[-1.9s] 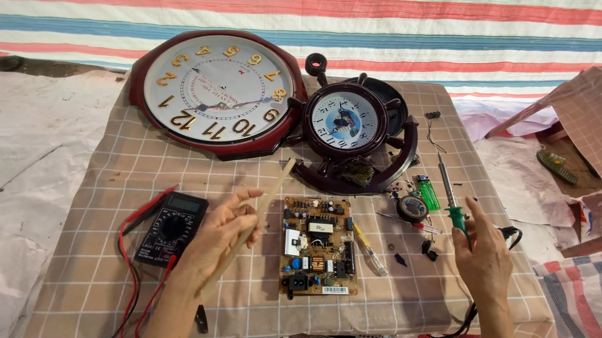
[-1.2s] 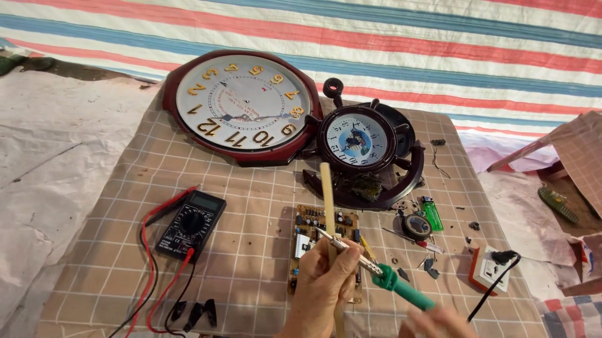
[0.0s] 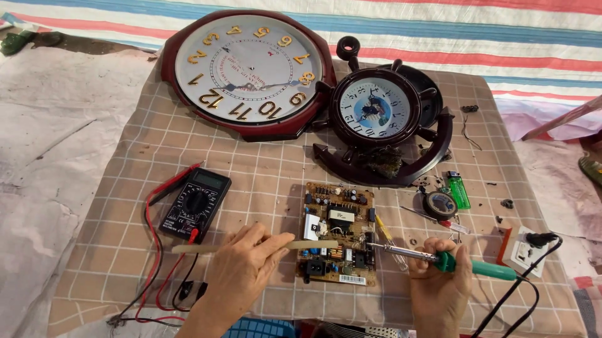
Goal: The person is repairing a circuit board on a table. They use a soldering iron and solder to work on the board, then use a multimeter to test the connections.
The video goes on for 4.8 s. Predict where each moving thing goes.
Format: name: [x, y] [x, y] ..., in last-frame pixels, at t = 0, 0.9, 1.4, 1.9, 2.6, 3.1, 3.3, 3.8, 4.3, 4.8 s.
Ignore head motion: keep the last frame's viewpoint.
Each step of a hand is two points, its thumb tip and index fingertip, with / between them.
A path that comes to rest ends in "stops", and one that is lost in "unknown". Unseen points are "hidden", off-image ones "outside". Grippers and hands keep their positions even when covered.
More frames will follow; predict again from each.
green-handled soldering iron: [445, 262] [423, 265] [421, 266] [416, 277] [413, 281] [405, 287] [409, 287] [406, 291] [393, 304] [400, 304]
left hand: [283, 252]/[291, 238] [297, 247]/[298, 239] [297, 247]/[297, 240] [299, 245]/[297, 240] [296, 248]/[294, 240] [295, 249]/[294, 241] stops
right hand: [461, 245]/[442, 249] [435, 249]/[417, 254] [430, 249]/[413, 254] [426, 263]/[411, 262] [423, 270]/[406, 270] [412, 276]/[399, 276] [419, 276]/[405, 274] [417, 282]/[404, 281] [398, 292]/[390, 296] [414, 291]/[400, 295]

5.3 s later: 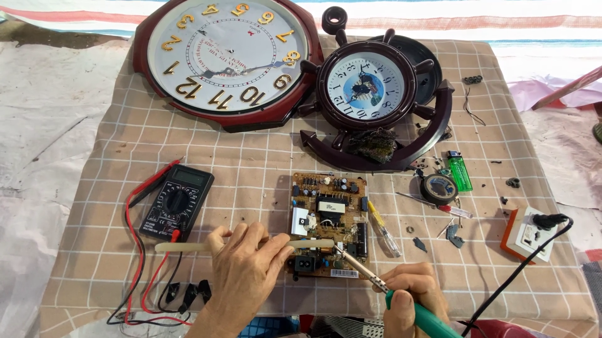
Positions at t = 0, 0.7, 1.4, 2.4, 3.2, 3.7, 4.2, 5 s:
green-handled soldering iron: [393, 298] [390, 302] [388, 306] [390, 311] [389, 310] [386, 314] [386, 312] [382, 316]
right hand: [405, 284]/[392, 290] [400, 289]/[390, 292] [396, 294]/[388, 296] [403, 299]/[391, 299] [401, 298]/[391, 300] [395, 303]/[388, 305] [397, 299]/[387, 302] [386, 306]/[383, 309]

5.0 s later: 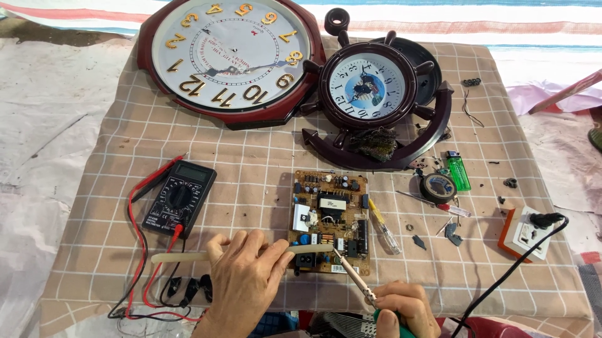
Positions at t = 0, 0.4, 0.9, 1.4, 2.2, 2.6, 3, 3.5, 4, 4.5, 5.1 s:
translucent hot glue stick: [243, 253] [244, 253] [244, 253] [244, 254] [244, 254] [245, 253] [245, 250] [245, 247] [250, 236] stops
green-handled soldering iron: [381, 313] [385, 311] [386, 313] [381, 312] [378, 312] [377, 310] [381, 307] [381, 300] [395, 279] [389, 277] [382, 281]
left hand: [290, 254]/[287, 245] [290, 255]/[288, 245] [291, 253]/[289, 243] [291, 254]/[287, 244] [291, 253]/[288, 245] [291, 252]/[287, 242] [290, 246]/[287, 239] [289, 245]/[287, 238] [297, 232]/[291, 225] [302, 233]/[290, 231] [301, 234]/[288, 233]
right hand: [386, 303]/[382, 306] [397, 302]/[388, 301] [398, 305]/[388, 304] [389, 304]/[383, 305] [386, 307]/[382, 304] [385, 302]/[380, 304] [391, 298]/[384, 299] [390, 289]/[381, 296] [408, 269]/[399, 270] [401, 269]/[391, 270] [390, 273]/[383, 274]

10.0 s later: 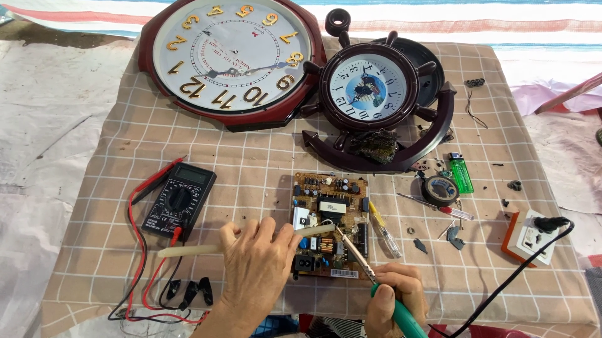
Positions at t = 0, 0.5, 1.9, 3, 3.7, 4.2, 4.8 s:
translucent hot glue stick: [246, 243] [247, 243] [246, 244] [247, 246] [249, 257] stops

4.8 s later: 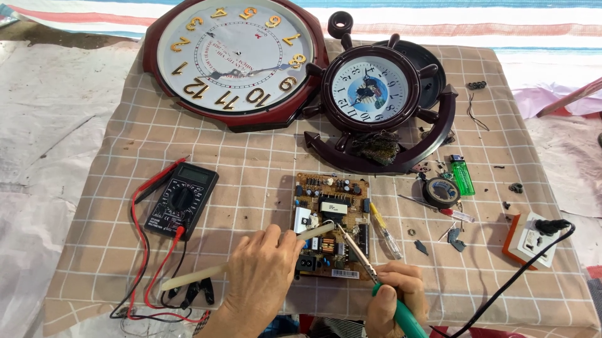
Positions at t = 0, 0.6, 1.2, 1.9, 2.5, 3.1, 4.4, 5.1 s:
translucent hot glue stick: [248, 259] [252, 261] [251, 260] [250, 260] [252, 260] [249, 261] [251, 262] [244, 272]

